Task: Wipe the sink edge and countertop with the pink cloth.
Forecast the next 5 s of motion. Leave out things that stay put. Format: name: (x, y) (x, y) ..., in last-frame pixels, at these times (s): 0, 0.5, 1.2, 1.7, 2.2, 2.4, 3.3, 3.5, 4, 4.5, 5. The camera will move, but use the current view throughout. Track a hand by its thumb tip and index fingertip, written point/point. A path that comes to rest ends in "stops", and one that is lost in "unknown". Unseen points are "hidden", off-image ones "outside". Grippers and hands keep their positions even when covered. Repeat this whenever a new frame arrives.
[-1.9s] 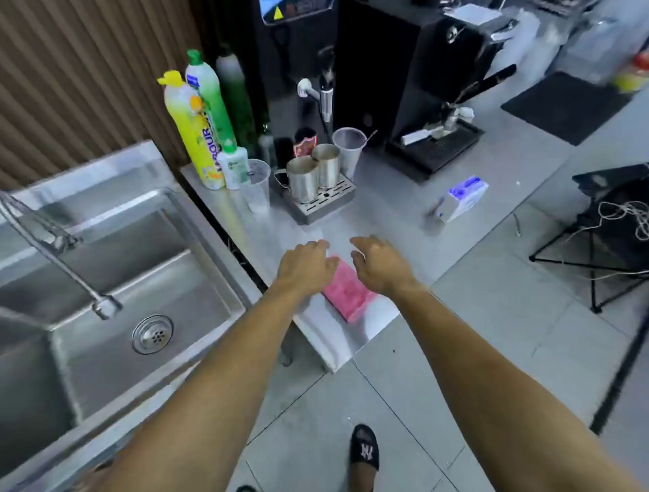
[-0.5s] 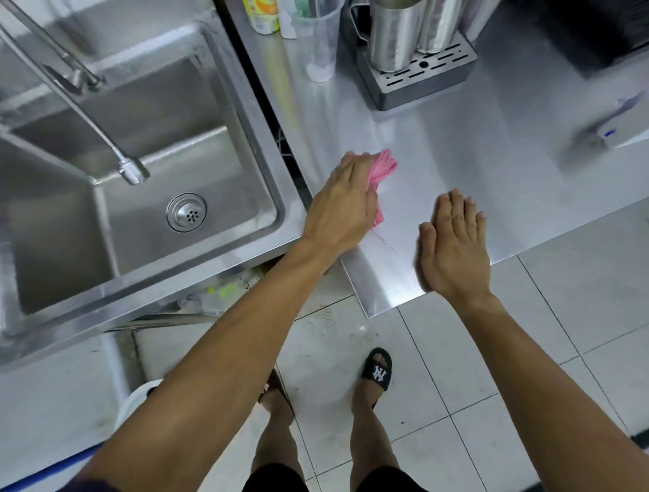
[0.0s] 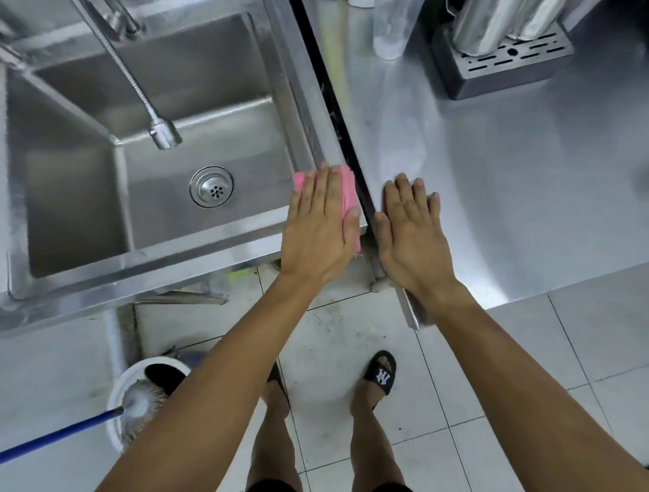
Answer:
pink cloth: (330, 203) (320, 205) (248, 228) (251, 227) (190, 245) (105, 272) (73, 282) (119, 260) (23, 290) outside outside
left hand: (351, 208)/(330, 173) (344, 214)/(329, 183) (269, 235)/(252, 203) (279, 232)/(265, 202) (224, 247)/(215, 217) (129, 268)/(118, 243) (95, 283)/(92, 256) (165, 264)/(155, 236) (59, 294)/(61, 264) outside (9, 300)/(5, 266)
right hand: (383, 213)/(393, 181) (375, 208)/(381, 174) (369, 212)/(381, 176) (361, 213)/(376, 177) (250, 248)/(245, 214) (245, 251)/(243, 216) (215, 258)/(212, 224) (214, 259)/(211, 224) (152, 283)/(148, 247) (100, 292)/(99, 258) (75, 298)/(73, 264)

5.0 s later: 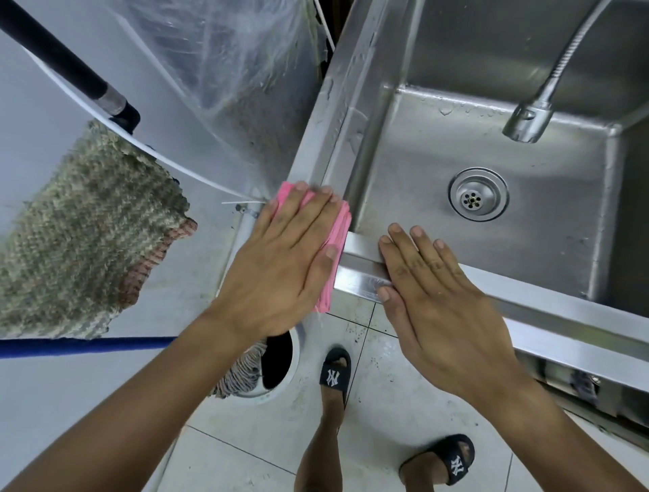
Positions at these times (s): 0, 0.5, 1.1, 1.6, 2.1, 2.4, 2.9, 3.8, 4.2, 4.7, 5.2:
pink cloth: (312, 235) (324, 195) (340, 137) (341, 137) (330, 124) (345, 73) (370, 42) outside outside outside outside
left hand: (326, 247)/(330, 198) (332, 203)/(338, 154) (348, 131)/(355, 88) (353, 138)/(359, 98) (329, 229)/(353, 188) (340, 205)/(341, 148) (352, 153)/(343, 112) (366, 123)/(358, 87) (367, 124)/(360, 89) (382, 90)/(375, 53) (380, 88)/(376, 53)
right hand: (391, 287)/(396, 238) (388, 287)/(386, 240) (373, 279)/(366, 237) (376, 262)/(362, 223) (343, 134)/(330, 97) (338, 63)/(358, 29) (345, 61)/(333, 30) outside outside outside outside

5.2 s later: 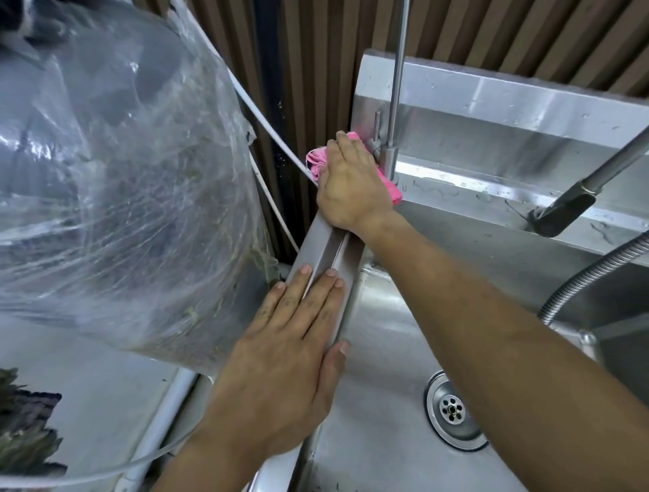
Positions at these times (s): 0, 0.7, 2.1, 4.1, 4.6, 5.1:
pink cloth: (350, 167) (352, 185) (373, 59) hidden hidden (396, 119)
left hand: (339, 339)/(335, 285) (343, 343)/(337, 288) (372, 251)/(370, 204) (372, 260)/(366, 208) stops
right hand: (324, 165)/(334, 136) (353, 198)/(349, 172) (381, 81)/(355, 30) unknown

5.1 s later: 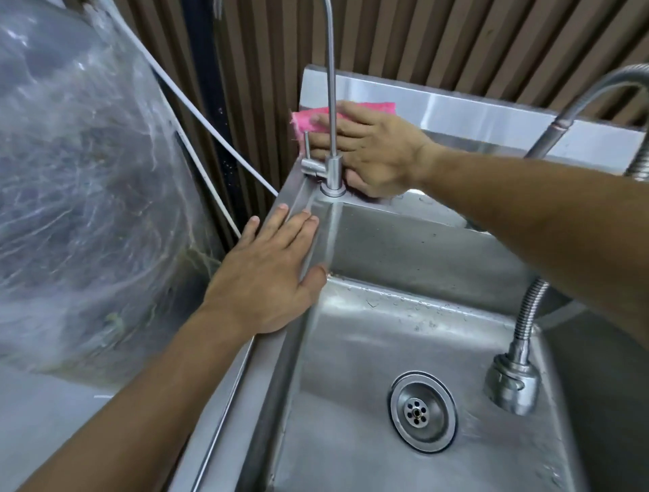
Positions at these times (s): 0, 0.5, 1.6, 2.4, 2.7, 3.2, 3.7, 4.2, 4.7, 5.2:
pink cloth: (338, 127) (388, 179) (395, 181) (418, 147) (474, 142) (499, 153) (431, 171) (428, 188) (427, 190) (417, 172)
left hand: (323, 261)/(314, 212) (321, 265)/(313, 218) (326, 232)/(319, 197) (330, 231)/(323, 194) (329, 231)/(323, 197) (327, 229)/(324, 192) (328, 234)/(321, 196) (330, 233)/(322, 193) (369, 229)/(377, 196) (381, 216)/(379, 171)
right hand: (336, 174)/(314, 140) (366, 200)/(381, 171) (367, 185)/(397, 162) (395, 154)/(444, 163) (450, 128)/(501, 144) (480, 151)/(503, 178) (456, 156)/(439, 157) (381, 196)/(425, 169) (397, 195)/(429, 173) (412, 185)/(434, 164)

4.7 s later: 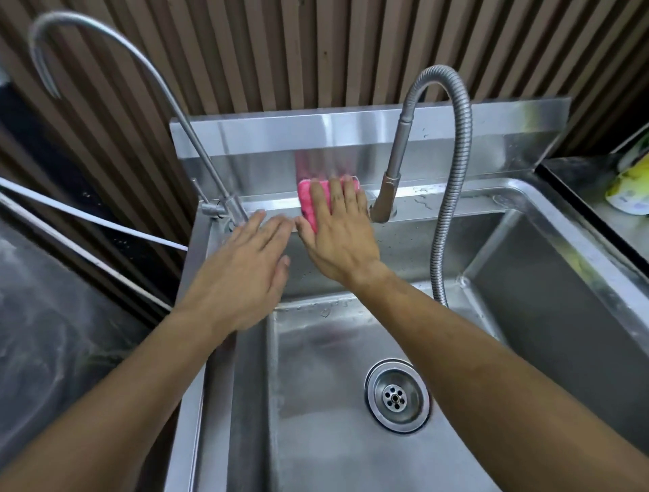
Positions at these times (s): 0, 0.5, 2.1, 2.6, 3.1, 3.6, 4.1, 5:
pink cloth: (329, 200) (311, 189) (421, 116) (421, 114) (421, 113) (472, 106) (441, 112) (402, 172)
left hand: (284, 257)/(284, 222) (293, 239)/(280, 196) (333, 143)/(328, 95) (298, 187)/(253, 144) (325, 173)/(306, 114) (347, 141)/(356, 93) (347, 143)/(356, 99) (344, 146)/(354, 103)
right hand: (303, 213)/(326, 183) (310, 202)/(324, 176) (408, 144)/(404, 103) unknown

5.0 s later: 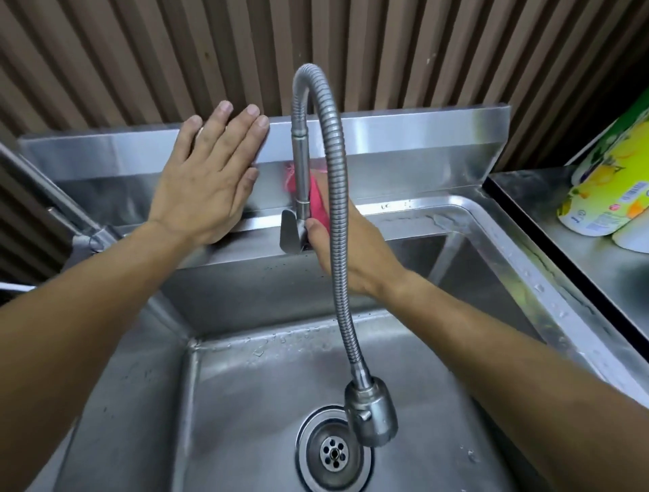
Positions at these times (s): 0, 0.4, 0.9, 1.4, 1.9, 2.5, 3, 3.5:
pink cloth: (312, 195) (334, 206) (391, 141) (284, 171) (387, 161) (385, 201) (392, 199) (447, 205)
left hand: (249, 165)/(253, 114) (251, 170)/(255, 115) (251, 173)/(254, 117) (250, 175)/(257, 118) (266, 190)/(265, 128) (273, 189)/(282, 132) (357, 149)/(397, 122) (368, 154)/(415, 127)
right hand: (307, 214)/(294, 181) (316, 228)/(309, 214) (400, 153)/(398, 122) (309, 206)/(281, 179) (372, 196)/(376, 147) (367, 220)/(376, 189) (387, 218)/(393, 191) (414, 210)/(439, 186)

